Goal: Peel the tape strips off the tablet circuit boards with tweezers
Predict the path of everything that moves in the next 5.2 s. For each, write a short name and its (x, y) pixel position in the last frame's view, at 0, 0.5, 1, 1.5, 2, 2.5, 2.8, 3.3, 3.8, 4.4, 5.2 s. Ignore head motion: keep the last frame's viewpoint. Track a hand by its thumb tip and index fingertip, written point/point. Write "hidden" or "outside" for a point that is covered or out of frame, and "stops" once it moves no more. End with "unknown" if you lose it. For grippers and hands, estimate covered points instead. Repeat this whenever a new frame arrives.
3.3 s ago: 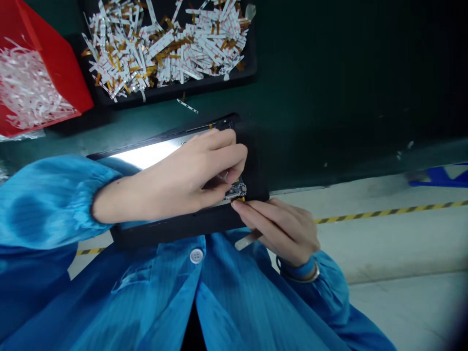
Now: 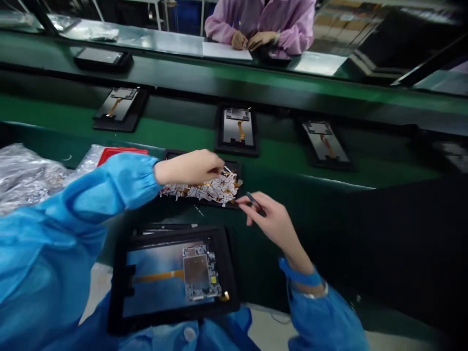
metal tweezers: (255, 203) (221, 160) (220, 171) (228, 200) (228, 234) (210, 242) (213, 239) (211, 256) (231, 229) (224, 222) (225, 221)
white and amber tape strip: hidden (205, 170) (207, 179) (211, 203) (204, 239) (192, 245) (193, 243) (195, 242) (199, 243) stops
left hand: (219, 176)/(220, 182) (179, 184)/(178, 189) (208, 186)/(203, 187) (210, 207)/(204, 215) (196, 228)/(193, 222) (174, 194)/(169, 189) (179, 222)/(187, 221) (184, 249)/(189, 249) (190, 253)/(200, 250) (190, 261)/(198, 256) (193, 258)/(203, 248)
right hand: (240, 205)/(238, 205) (211, 171)/(215, 168) (202, 180)/(212, 176) (205, 209)/(206, 207) (210, 236)/(211, 239) (199, 240)/(196, 243) (202, 238)/(198, 241) (213, 240)/(201, 241) (223, 225)/(214, 228) (212, 233)/(224, 223) (213, 231)/(223, 223)

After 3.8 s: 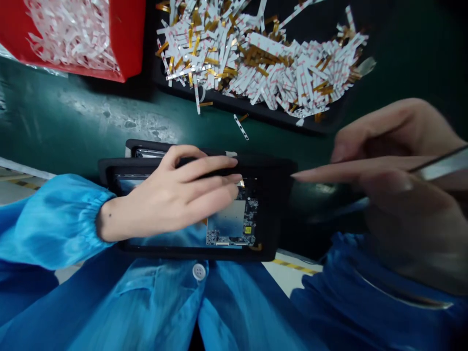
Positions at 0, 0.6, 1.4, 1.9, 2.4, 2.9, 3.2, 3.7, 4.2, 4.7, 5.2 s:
metal tweezers: (413, 177) (320, 149) (324, 148) (289, 232) (268, 285) (269, 296) (263, 283) (271, 289) (262, 274) (265, 278) (250, 286)
open tablet in black frame: (194, 210) (193, 210) (193, 209) (191, 206) (188, 204) (186, 204) (184, 205) (179, 202) (186, 201) (192, 200) (195, 196)
left hand: (217, 196)/(235, 194) (214, 207)/(226, 199) (223, 205)/(241, 191) (214, 202)/(240, 196) (239, 235)/(247, 220) (246, 239)/(245, 231) (231, 234)/(225, 229) (222, 226)/(215, 220) (238, 244)/(251, 239) (251, 270)/(249, 253) (250, 249)/(256, 239)
right hand: (358, 160)/(299, 163) (271, 170)/(317, 152) (273, 167)/(310, 153) (384, 244)/(353, 271) (254, 262)/(262, 247) (260, 272)/(261, 264) (256, 264)/(260, 251) (251, 257)/(257, 244) (245, 251)/(249, 250) (247, 253)/(254, 260) (248, 259)/(246, 259)

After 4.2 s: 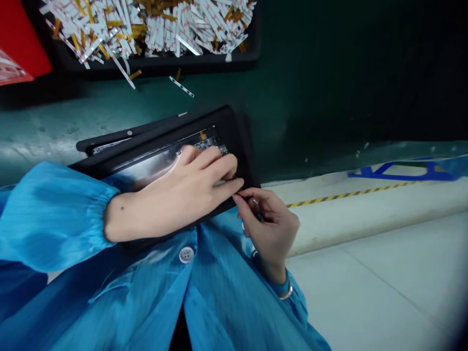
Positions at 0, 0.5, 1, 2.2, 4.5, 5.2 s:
metal tweezers: (255, 208) (258, 209) (249, 222) (234, 216) hidden hidden
open tablet in black frame: (168, 183) (169, 178) (171, 174) (166, 173) hidden outside
left hand: (223, 191)/(234, 184) (238, 203)/(237, 195) (234, 191)/(237, 181) (216, 193)/(224, 195) unknown
right hand: (235, 197)/(238, 196) (237, 199)/(244, 200) (240, 203)/(237, 202) (236, 202)/(231, 207) unknown

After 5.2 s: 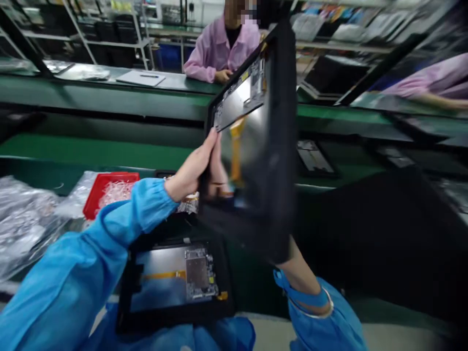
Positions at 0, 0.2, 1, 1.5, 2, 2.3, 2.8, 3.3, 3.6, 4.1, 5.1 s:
metal tweezers: hidden hidden (204, 190) (205, 197) (207, 224) (221, 250) (214, 257) (210, 255) (217, 245) (229, 230) (229, 231)
open tablet in black frame: (247, 141) (184, 217) (174, 286) (174, 286) (174, 286) (174, 286) (174, 286) (174, 281) stops
white and amber tape strip: hidden hidden (189, 194) (190, 203) (184, 227) (200, 242) (199, 247) (198, 248) (202, 245) hidden hidden
right hand: (233, 227)/(236, 212) (210, 211)/(210, 210) (191, 189)/(196, 192) (189, 201)/(194, 202) (186, 228)/(181, 226) (211, 244)/(200, 242) (210, 248)/(204, 250) (209, 252)/(203, 252) (216, 248)/(205, 242) (218, 235)/(225, 232) (216, 239)/(227, 232)

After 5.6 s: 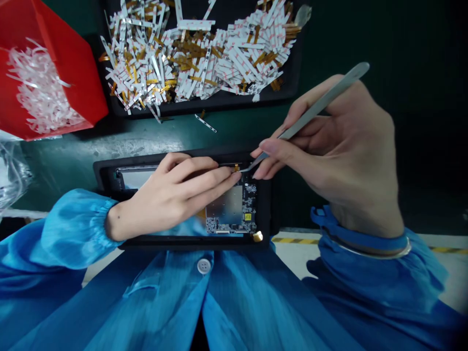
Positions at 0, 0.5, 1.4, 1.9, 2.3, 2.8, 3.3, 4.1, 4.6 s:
metal tweezers: (307, 117) (360, 237) (268, 273) (254, 271) (280, 261) (252, 270) (240, 255) (297, 233) outside
open tablet in black frame: (186, 201) (184, 197) (184, 197) (184, 190) (181, 193) (179, 192) (178, 190) (176, 185) hidden
left hand: (213, 194)/(236, 177) (212, 194)/(231, 184) (227, 174)/(240, 154) (242, 223)/(246, 223) (222, 219)/(234, 217) (221, 231)/(233, 232) (215, 229)/(228, 229) (218, 232)/(234, 233) unknown
right hand: (256, 151)/(295, 124) (301, 250)/(284, 259) (253, 243)/(250, 248) (250, 245)/(249, 249) (257, 242)/(268, 249) (246, 243)/(243, 247) (245, 248)/(242, 248) (257, 243)/(285, 227) unknown

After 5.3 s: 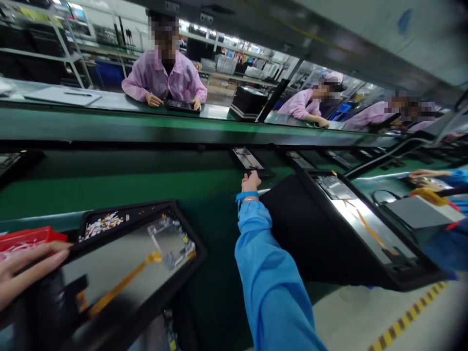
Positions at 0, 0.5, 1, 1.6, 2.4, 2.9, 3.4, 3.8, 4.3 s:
metal tweezers: hidden hidden hidden (142, 249) (139, 273) (144, 304) (179, 296) (178, 301) (174, 287)
open tablet in black frame: (249, 159) (252, 158) (201, 171) outside outside outside outside outside outside
white and amber tape strip: hidden hidden hidden hidden (119, 289) (121, 319) (156, 305) (153, 308) (157, 307)
right hand: (247, 159)/(243, 160) (254, 153)/(248, 155) (194, 238)/(198, 239) (136, 259)/(132, 258) (120, 281)/(129, 280) (115, 330)/(118, 312) (168, 300)/(165, 303) (163, 306)/(161, 309) (160, 304)/(163, 304)

